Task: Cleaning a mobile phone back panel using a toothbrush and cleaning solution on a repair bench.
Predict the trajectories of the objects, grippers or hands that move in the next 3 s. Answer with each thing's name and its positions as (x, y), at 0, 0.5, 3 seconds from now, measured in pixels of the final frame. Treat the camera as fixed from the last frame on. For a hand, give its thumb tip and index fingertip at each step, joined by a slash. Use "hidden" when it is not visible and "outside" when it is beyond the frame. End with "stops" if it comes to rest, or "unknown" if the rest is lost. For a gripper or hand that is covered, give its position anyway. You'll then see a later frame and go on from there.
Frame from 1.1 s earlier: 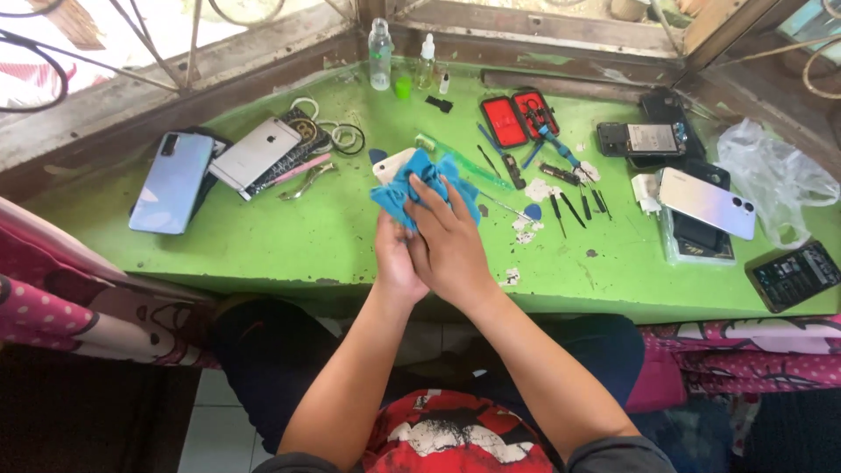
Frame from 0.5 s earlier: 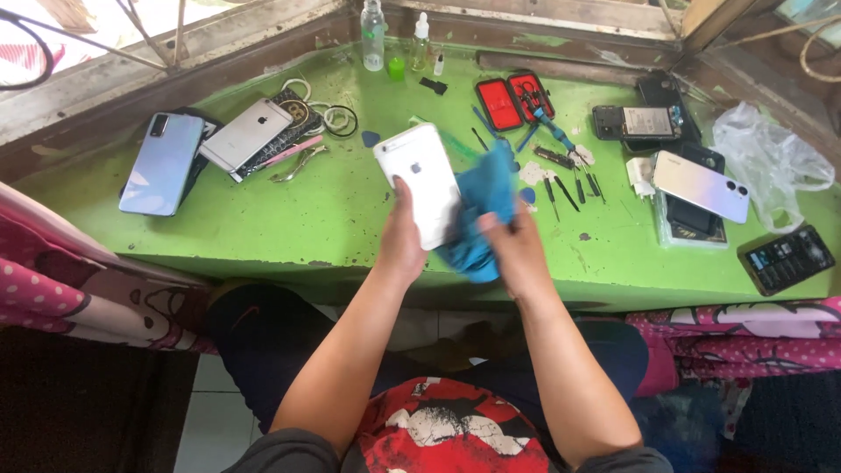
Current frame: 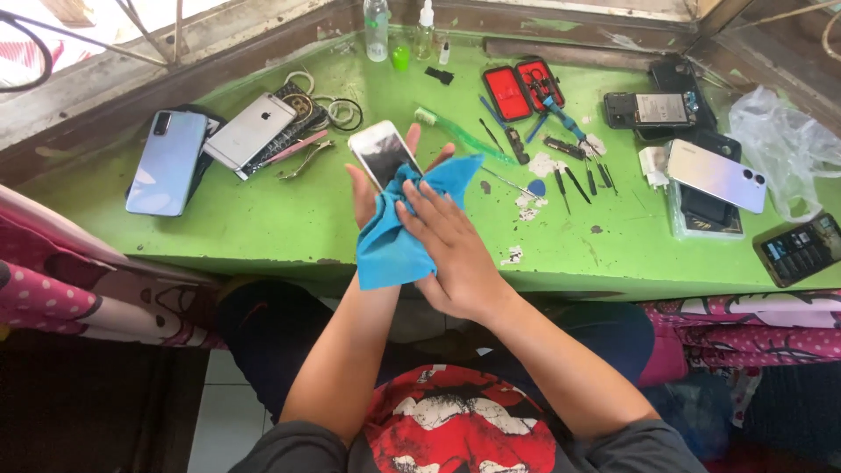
white iPhone: (398, 177) (397, 196) (423, 177)
blue cleaning cloth: (407, 223) (410, 199) (767, 122)
left hand: (348, 171)/(415, 137) (339, 193)/(403, 157) (446, 205)/(461, 171)
right hand: (414, 256)/(391, 208) (414, 186)/(389, 145) unknown

